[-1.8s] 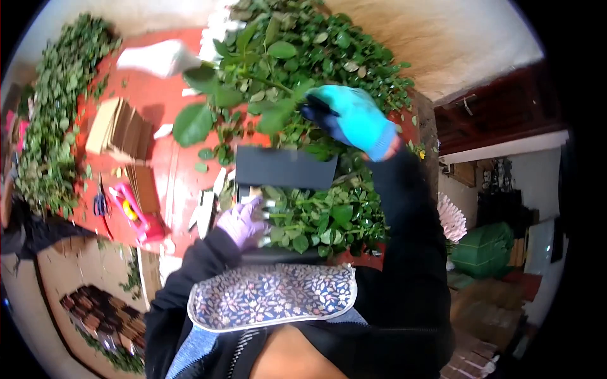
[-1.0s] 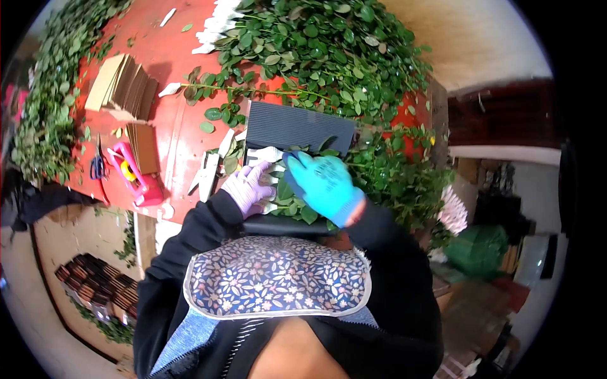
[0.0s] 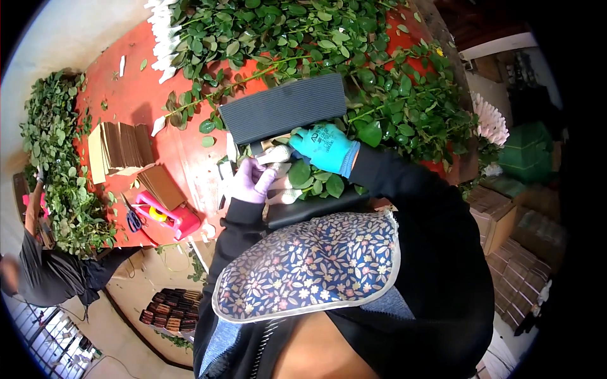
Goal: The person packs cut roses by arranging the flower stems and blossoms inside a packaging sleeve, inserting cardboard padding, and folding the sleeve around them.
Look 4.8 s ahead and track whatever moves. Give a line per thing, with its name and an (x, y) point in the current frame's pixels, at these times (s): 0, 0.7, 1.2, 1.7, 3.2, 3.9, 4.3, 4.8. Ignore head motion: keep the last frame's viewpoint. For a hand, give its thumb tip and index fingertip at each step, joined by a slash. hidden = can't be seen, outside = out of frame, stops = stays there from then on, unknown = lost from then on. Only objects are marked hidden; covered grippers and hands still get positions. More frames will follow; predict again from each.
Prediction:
long-stemmed pale pink rose: (292, 151) (283, 156) stops
white mesh bud net: (282, 184) (282, 184) (282, 184) (282, 184) (247, 205) hidden hidden hidden
white mesh bud net: (285, 197) (285, 197) (285, 197) (285, 197) (285, 197) (230, 209) hidden hidden
left hand: (271, 169)/(264, 165) (251, 168)/(245, 159) (219, 164)/(224, 168) (268, 175)/(266, 172) (238, 202)/(233, 209) (228, 221)/(225, 222) (221, 275)/(211, 261) (259, 183)/(256, 159)
right hand: (303, 153)/(297, 142) (300, 151)/(293, 142) (304, 147)/(295, 139) (309, 165)/(309, 159) (308, 178)/(314, 171) (312, 196)/(317, 192) (310, 195)/(316, 191) (306, 196)/(314, 190)

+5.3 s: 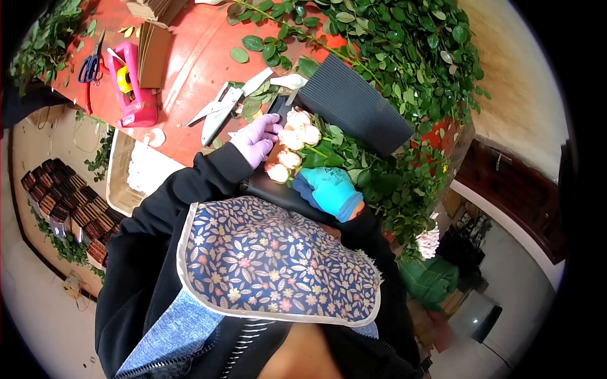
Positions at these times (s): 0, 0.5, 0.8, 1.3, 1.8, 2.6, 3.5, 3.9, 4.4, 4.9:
long-stemmed pale pink rose: (309, 135) (309, 135) (309, 135) (309, 135) (309, 135) (308, 136) (315, 168) stops
pale pink rose: (299, 118) (299, 118) (299, 118) (299, 118) (299, 118) (299, 118) (309, 131) (294, 127) (296, 131) (307, 135)
left hand: (264, 148)/(280, 119) (265, 146)/(277, 119) (260, 148)/(275, 131) (259, 178)/(282, 182) (274, 179)/(292, 167) (281, 162)/(290, 155) (282, 165)/(294, 162) (280, 162)/(292, 160) (288, 165)/(306, 151) (289, 158)/(304, 146)
right hand: (296, 184)/(306, 185) (299, 187)/(303, 187) (301, 187)/(303, 186) (308, 180)/(308, 176) (303, 171)/(304, 167) (316, 163)/(318, 161) (327, 162)/(326, 147) (321, 141)/(314, 120) (320, 141)/(313, 121) (328, 172)/(325, 163)

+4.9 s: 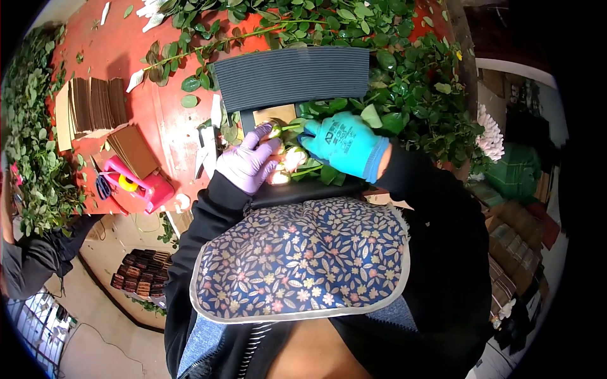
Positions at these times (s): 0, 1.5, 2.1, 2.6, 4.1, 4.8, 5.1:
pale pink rose: (277, 129) (268, 114) (263, 114) (263, 114) hidden hidden hidden
black corrugated sheet: hidden hidden hidden hidden (290, 123) (282, 150) (280, 149)
left hand: (273, 161)/(277, 142) (249, 155)/(260, 142) (269, 160)/(276, 135) (254, 155)/(265, 134) (240, 120)/(245, 105) (273, 162)/(272, 140) (251, 163)/(253, 152)
right hand: (318, 149)/(311, 142) (295, 125)/(289, 108) (287, 128)/(284, 108) (281, 127)/(274, 107) (354, 99)/(349, 91) (284, 142)/(264, 123) (281, 139)/(265, 114)

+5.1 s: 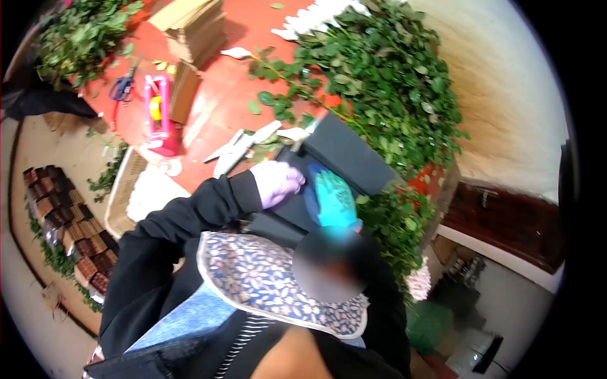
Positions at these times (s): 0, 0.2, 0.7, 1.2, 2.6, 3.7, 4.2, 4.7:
black corrugated sheet: (297, 197) (288, 189) (338, 198) stops
brown cardboard pad: (185, 93) (185, 93) (177, 96) (307, 188) (308, 181) (310, 188) stops
leafy rose with netted bud: hidden hidden hidden hidden hidden (394, 133) (350, 240) (329, 239)
left hand: (285, 191)/(295, 185) (217, 103)/(209, 82) (167, 92)/(164, 80) (300, 182)/(296, 177) (296, 202)/(311, 172) (303, 213)/(321, 186) (299, 189)/(315, 182) (286, 209)/(307, 176)
right hand: (310, 191)/(315, 168) (308, 194)/(314, 168) (312, 193)/(315, 167) (321, 204)/(318, 185) (297, 209)/(312, 180) (413, 169)/(416, 158) (384, 255)/(384, 249) (355, 257)/(357, 257)

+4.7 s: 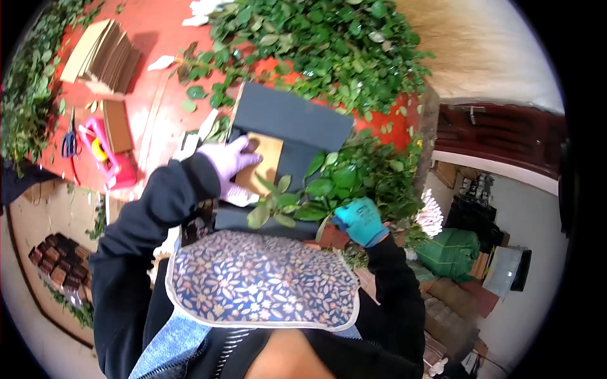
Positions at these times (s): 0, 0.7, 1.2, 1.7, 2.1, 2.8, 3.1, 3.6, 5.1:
leafy rose with netted bud: (308, 208) (293, 214) (293, 214) (293, 214) (293, 214) (293, 214) hidden hidden hidden
leafy rose with netted bud: hidden (345, 27) (308, 8) (330, 156) (312, 192) (316, 195) (316, 195) (316, 195) hidden
leafy rose with netted bud: hidden hidden hidden hidden hidden outside outside (412, 29) (313, 184)
left hand: (246, 197)/(258, 156) (248, 203)/(269, 161) (254, 197)/(272, 155) (253, 199)/(272, 155) (246, 203)/(265, 143) (253, 199)/(257, 189) (248, 198)/(254, 188) (252, 203)/(266, 186) (251, 205)/(263, 183)
right hand: (342, 220)/(344, 219) (371, 43)/(370, 31) (328, 14)/(325, 6) (378, 166)/(364, 145) (342, 200)/(334, 186) (393, 14)/(393, 5) outside (424, 55)/(425, 35) (354, 176)/(348, 166)

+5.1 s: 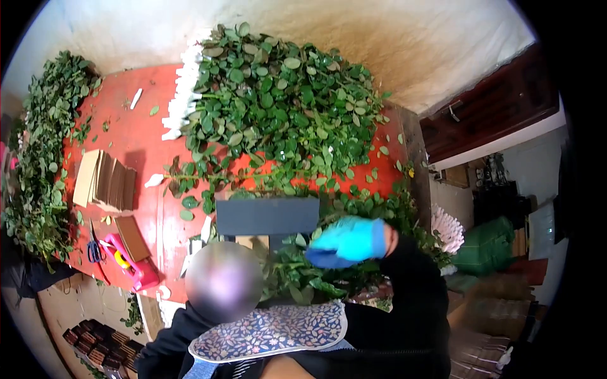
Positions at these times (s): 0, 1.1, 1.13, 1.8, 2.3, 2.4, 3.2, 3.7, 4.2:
leafy rose with netted bud: hidden (264, 66) (264, 65) (253, 96) (305, 54) (287, 51) (297, 243) (293, 246) (290, 247)
leafy rose with netted bud: hidden hidden hidden (237, 122) (280, 178) stops
right hand: (317, 253)/(311, 245) (285, 80)/(281, 70) (282, 75)/(280, 66) (261, 93)/(260, 94) (326, 66)/(315, 47) (319, 69)/(306, 49) (340, 247)/(326, 238) (317, 252)/(304, 243) (315, 252)/(310, 247)

